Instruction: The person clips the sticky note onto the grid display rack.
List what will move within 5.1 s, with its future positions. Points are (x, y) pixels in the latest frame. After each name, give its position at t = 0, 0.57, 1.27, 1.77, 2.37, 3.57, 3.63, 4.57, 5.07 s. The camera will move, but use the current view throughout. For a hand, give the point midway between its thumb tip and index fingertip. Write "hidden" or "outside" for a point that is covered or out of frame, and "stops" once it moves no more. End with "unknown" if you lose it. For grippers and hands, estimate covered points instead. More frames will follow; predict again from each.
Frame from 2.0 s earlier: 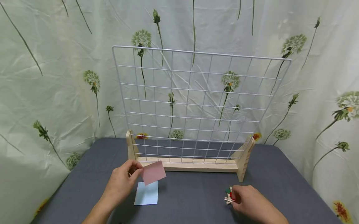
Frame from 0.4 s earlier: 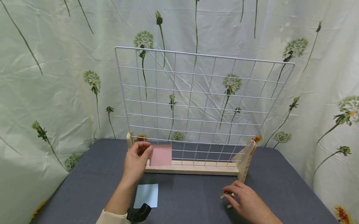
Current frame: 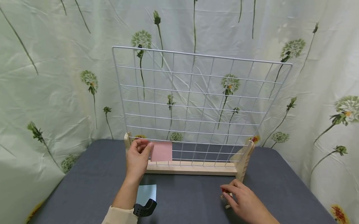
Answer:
wooden clip with red heart: (225, 195) (221, 194) (194, 178) (174, 144) (161, 139) stops
right hand: (220, 194) (217, 195) (191, 179) (171, 146) (158, 139) (160, 138) (160, 138) (168, 144) (174, 155)

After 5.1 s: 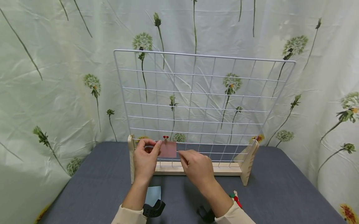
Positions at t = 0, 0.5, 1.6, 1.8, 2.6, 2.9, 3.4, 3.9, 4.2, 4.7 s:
left hand: (156, 143) (158, 144) (178, 172) (174, 177) (146, 198) (145, 198) (145, 198) (144, 199) (144, 196) (144, 191)
right hand: (178, 155) (183, 176) (205, 199) (204, 201) (208, 207) (209, 205) (215, 200) (223, 194) stops

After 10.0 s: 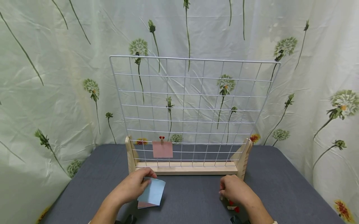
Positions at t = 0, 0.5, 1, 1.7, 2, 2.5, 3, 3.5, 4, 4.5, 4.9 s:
light blue sticky note: (152, 191) (159, 188) (168, 180) (183, 163) (191, 155) (195, 151) (198, 151) stops
wooden clip with green heart: (222, 197) (222, 195) (222, 191) hidden hidden hidden hidden (214, 170) (214, 158) (203, 143) (201, 142)
left hand: (150, 182) (157, 176) (162, 170) (174, 159) (182, 152) (185, 146) stops
right hand: (219, 194) (218, 192) (217, 187) (216, 185) (217, 183) (218, 182) (216, 180) (213, 171) (214, 159) (203, 142) (199, 142)

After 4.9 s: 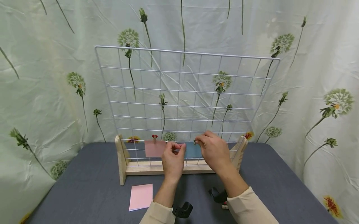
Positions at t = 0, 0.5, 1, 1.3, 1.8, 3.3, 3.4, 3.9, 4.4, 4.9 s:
left hand: (181, 147) (182, 147) (181, 148) (182, 148) (181, 149) (182, 152) (183, 153) (185, 164) (172, 189) (133, 192)
right hand: (194, 142) (193, 142) (193, 142) (193, 141) (197, 141) (213, 183) (214, 183) (217, 188) (217, 195) (217, 197)

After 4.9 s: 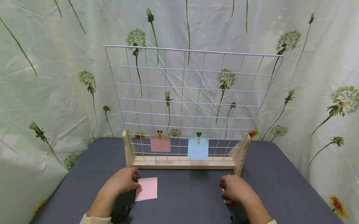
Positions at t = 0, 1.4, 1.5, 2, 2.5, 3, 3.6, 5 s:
pink sticky note: (146, 189) (148, 189) (149, 189) (148, 190) (148, 188) (148, 183) (149, 176) (157, 132)
wooden clip with red heart: (223, 192) (220, 190) (219, 188) (218, 185) (216, 184) (213, 181) (212, 184) (206, 178)
left hand: (139, 184) (137, 184) (137, 185) (138, 185) (138, 182) (140, 176) (144, 165) (146, 126)
right hand: (220, 192) (219, 191) (218, 191) (216, 190) (212, 188) (209, 186) (210, 187) (203, 177)

